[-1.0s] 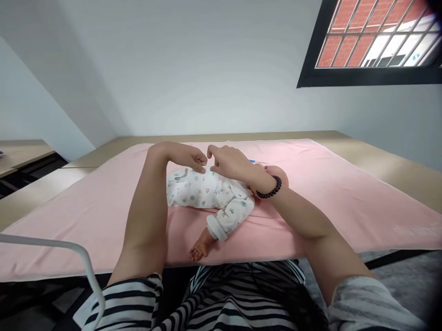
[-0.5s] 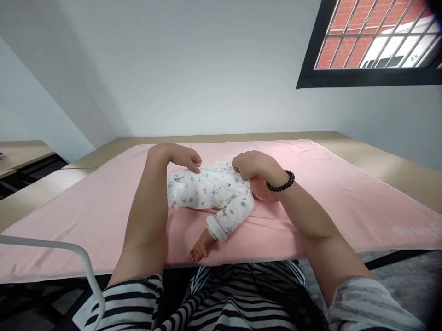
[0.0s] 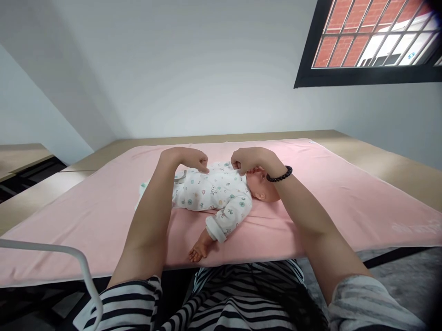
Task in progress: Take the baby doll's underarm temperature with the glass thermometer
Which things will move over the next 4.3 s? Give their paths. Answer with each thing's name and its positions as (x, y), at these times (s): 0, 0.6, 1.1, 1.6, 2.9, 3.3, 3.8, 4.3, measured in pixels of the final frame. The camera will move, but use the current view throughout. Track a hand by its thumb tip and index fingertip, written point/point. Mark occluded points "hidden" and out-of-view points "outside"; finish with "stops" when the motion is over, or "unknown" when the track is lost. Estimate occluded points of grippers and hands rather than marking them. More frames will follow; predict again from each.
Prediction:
left hand: (208, 173)/(199, 168) (236, 179)/(235, 175) (236, 180)/(239, 176) stops
right hand: (247, 174)/(238, 172) (246, 173)/(241, 173) (244, 176)/(238, 174) (245, 176)/(241, 175) (245, 174)/(244, 173) (245, 175)/(244, 174) (244, 175)/(245, 174) (247, 176)/(248, 175)

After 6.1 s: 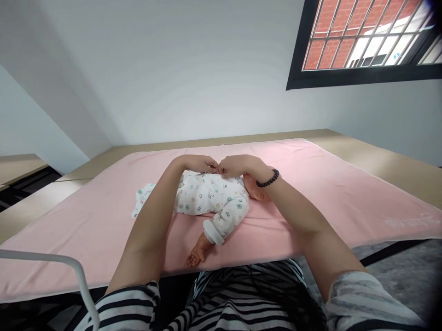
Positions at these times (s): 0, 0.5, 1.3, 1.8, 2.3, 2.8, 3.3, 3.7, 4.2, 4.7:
left hand: (215, 175)/(218, 177) (212, 179)/(209, 172) (219, 186)/(220, 182) (215, 187)/(218, 182) (211, 189)/(216, 182) (209, 184)/(212, 181) (196, 185)/(206, 183) (197, 186)/(205, 186) stops
right hand: (226, 179)/(228, 179) (226, 177)/(226, 178) (222, 182)/(225, 181) (225, 179)/(228, 181) (225, 179)/(229, 180) (227, 178)/(229, 178) (201, 185)/(202, 182) (203, 185)/(205, 182) (204, 183)/(205, 181) (205, 180)/(205, 181)

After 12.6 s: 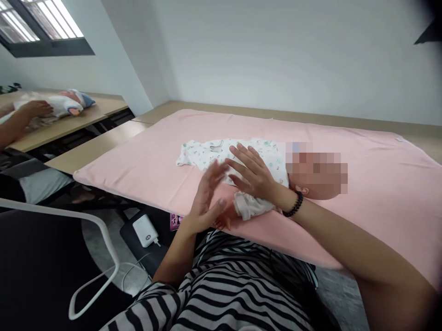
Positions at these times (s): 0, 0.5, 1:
left hand: (227, 202)/(218, 162) (233, 190)/(224, 164) (234, 190)/(228, 163)

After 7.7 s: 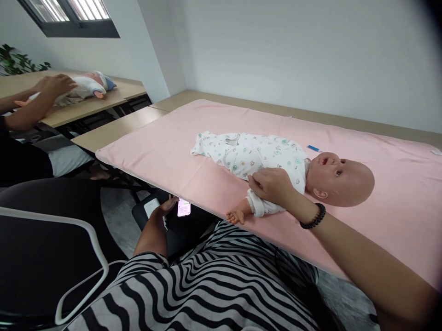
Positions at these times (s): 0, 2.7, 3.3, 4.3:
glass thermometer with blue end: (320, 151) hidden (344, 43) (359, 32)

